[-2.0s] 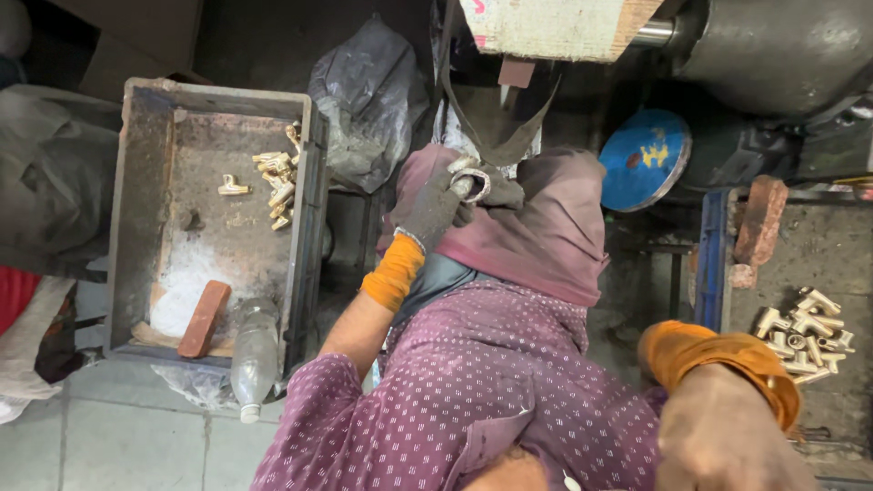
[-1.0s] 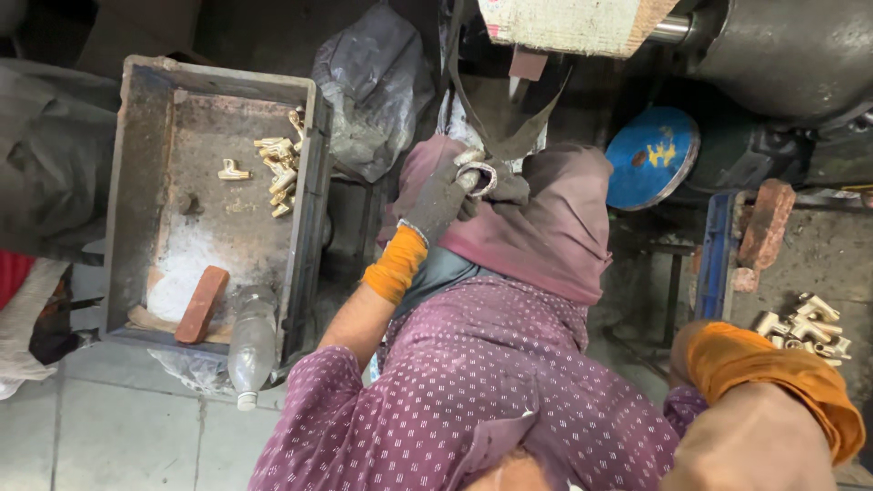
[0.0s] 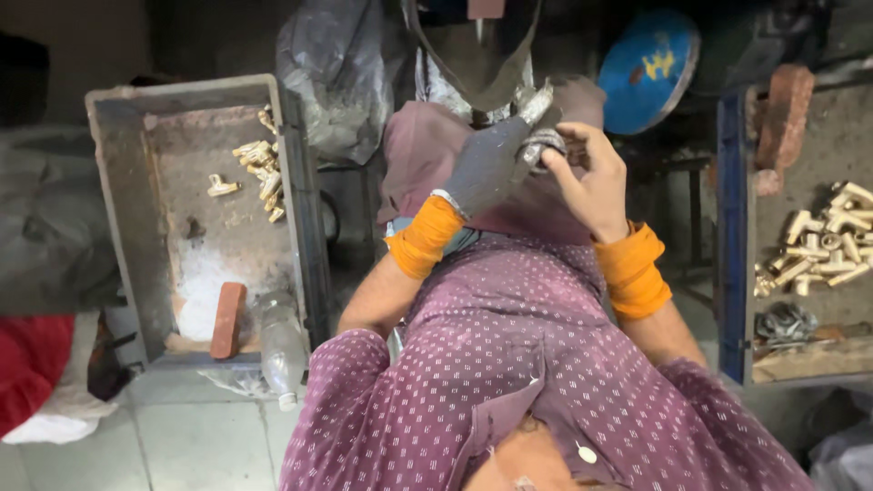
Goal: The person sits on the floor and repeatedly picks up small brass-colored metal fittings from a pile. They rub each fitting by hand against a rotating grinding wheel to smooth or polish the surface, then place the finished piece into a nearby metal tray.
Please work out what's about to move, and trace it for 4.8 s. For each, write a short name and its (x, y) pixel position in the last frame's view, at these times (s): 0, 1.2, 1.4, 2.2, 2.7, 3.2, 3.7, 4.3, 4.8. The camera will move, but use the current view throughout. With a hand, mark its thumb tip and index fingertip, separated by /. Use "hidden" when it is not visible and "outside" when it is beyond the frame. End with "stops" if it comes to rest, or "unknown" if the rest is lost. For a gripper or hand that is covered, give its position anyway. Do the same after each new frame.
left hand: (533, 150)/(539, 99) (573, 145)/(587, 126) (592, 157)/(608, 129) (532, 145)/(540, 112) (564, 164)/(584, 128) (560, 190)/(585, 160) (576, 186)/(597, 170) (584, 198)/(603, 176) (589, 199)/(607, 182)
right hand: (554, 156)/(567, 134) (544, 143)/(539, 121) (556, 133)/(548, 115) (552, 117)/(548, 106) (577, 111)/(566, 88) (601, 120)/(584, 88) (676, 86)/(634, 38) (662, 94)/(642, 47) (710, 81)/(627, 24)

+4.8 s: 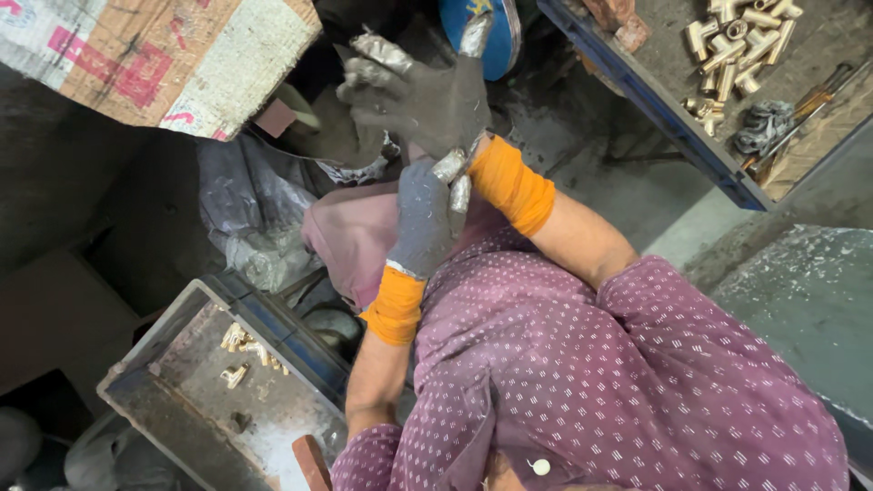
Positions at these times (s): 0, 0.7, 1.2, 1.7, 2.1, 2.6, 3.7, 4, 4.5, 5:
left hand: (461, 180)/(460, 159) (469, 174)/(470, 156) (469, 163)/(468, 144) (449, 151)/(445, 109) (453, 149)/(454, 126) (465, 140)/(465, 123) (460, 180)/(449, 156) (450, 202)/(445, 194) (470, 183)/(474, 170) (440, 187)/(438, 171)
right hand: (470, 21)/(364, 38) (376, 92)/(359, 78) (393, 69)/(415, 12) (375, 86)/(384, 40) (371, 96)/(375, 60) (379, 100)/(380, 77) (465, 60)/(436, 84) (451, 79)/(431, 106) (371, 103)/(360, 85) (389, 148)/(369, 119)

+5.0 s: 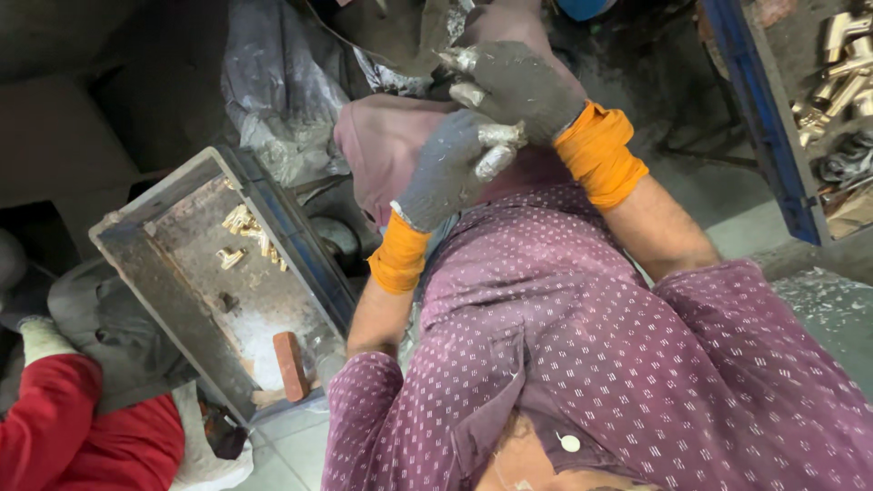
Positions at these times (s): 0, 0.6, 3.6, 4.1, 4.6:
left hand: (511, 148)/(516, 130) (563, 153)/(584, 99) (575, 115)/(586, 84) (569, 122)/(576, 97) (571, 102)/(576, 85)
right hand: (461, 93)/(449, 55) (510, 118)/(478, 94) unknown

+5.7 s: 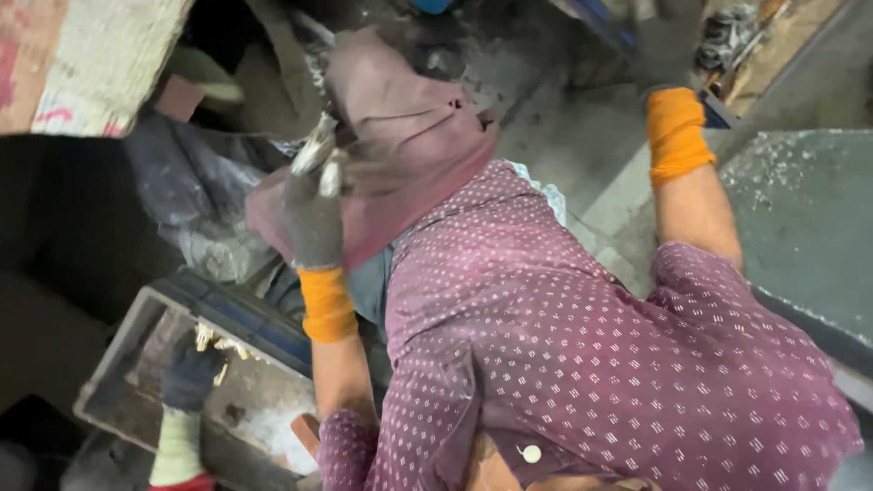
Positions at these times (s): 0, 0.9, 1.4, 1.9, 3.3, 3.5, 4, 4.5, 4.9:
brass T-shaped fitting: hidden hidden hidden hidden (341, 106) (341, 115) (280, 103) (283, 86) (293, 90)
large reddish-brown polishing compound bar: hidden hidden hidden hidden hidden hidden outside outside (399, 42)
left hand: (336, 167)/(326, 143) (451, 138)/(430, 82) (286, 193)/(263, 176) (291, 204)/(256, 193) (329, 127)/(315, 97) (330, 136)/(315, 110) (265, 122)/(265, 103) (274, 108)/(283, 103) (284, 108)/(290, 97)
right hand: (639, 5)/outside (600, 63)/(632, 11) (597, 16)/outside outside (367, 107)/(358, 79) (364, 118)/(351, 79) outside outside (406, 87)/(396, 24)

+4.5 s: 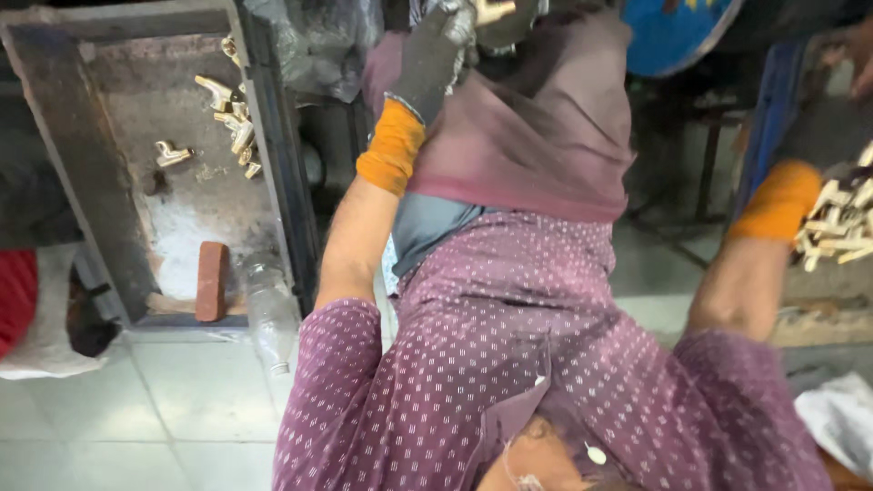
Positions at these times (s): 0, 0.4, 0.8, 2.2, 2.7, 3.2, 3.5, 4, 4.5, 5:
brass T-shaped fitting: (490, 10) (497, 20) outside outside (474, 0) (498, 11) outside outside outside outside
large reddish-brown polishing compound bar: (857, 52) (670, 76) (518, 56) outside (858, 20) (821, 90) stops
left hand: (467, 17)/(474, 20) (479, 25)/(485, 22) (487, 6)/(495, 12) outside (450, 13)/outside (474, 14)/(483, 7) outside outside outside outside
right hand: (777, 66)/(825, 48) (605, 108)/(644, 61) (525, 50)/(531, 33) (847, 10)/outside (828, 28)/outside (547, 23)/outside (515, 2)/outside outside outside outside

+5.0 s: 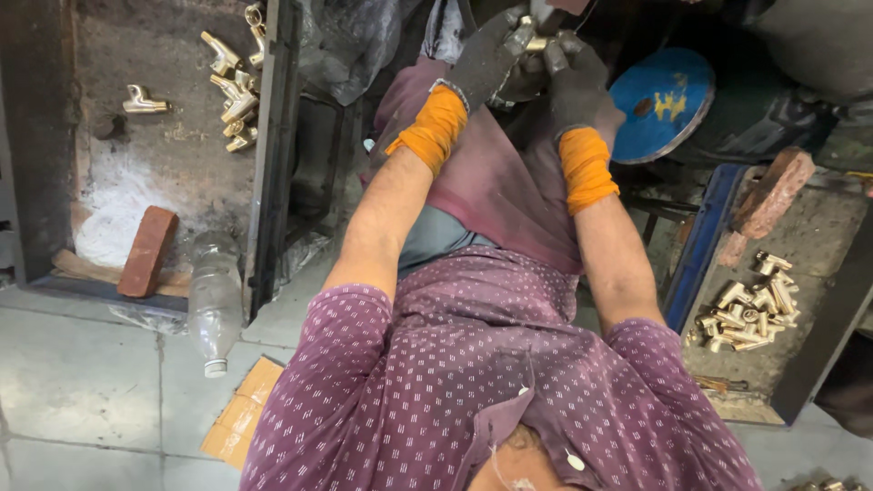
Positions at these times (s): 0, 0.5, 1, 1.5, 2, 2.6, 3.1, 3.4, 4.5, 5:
left hand: (526, 34)/(528, 17) (528, 27)/(530, 54) (514, 19)/(517, 51) (529, 30)/outside (529, 32)/(534, 8) (529, 36)/(539, 5) (520, 31)/(526, 41) (518, 26)/(517, 54) (522, 35)/(523, 25) (522, 26)/(524, 55)
right hand: (551, 48)/(562, 37) (540, 54)/(540, 45) (538, 51)/(541, 52) (550, 56)/(568, 36) (546, 55)/(563, 39) (550, 57)/(567, 39) (547, 55)/(552, 51) (545, 52)/(556, 45) (552, 49)/(559, 35) (560, 47)/(558, 46)

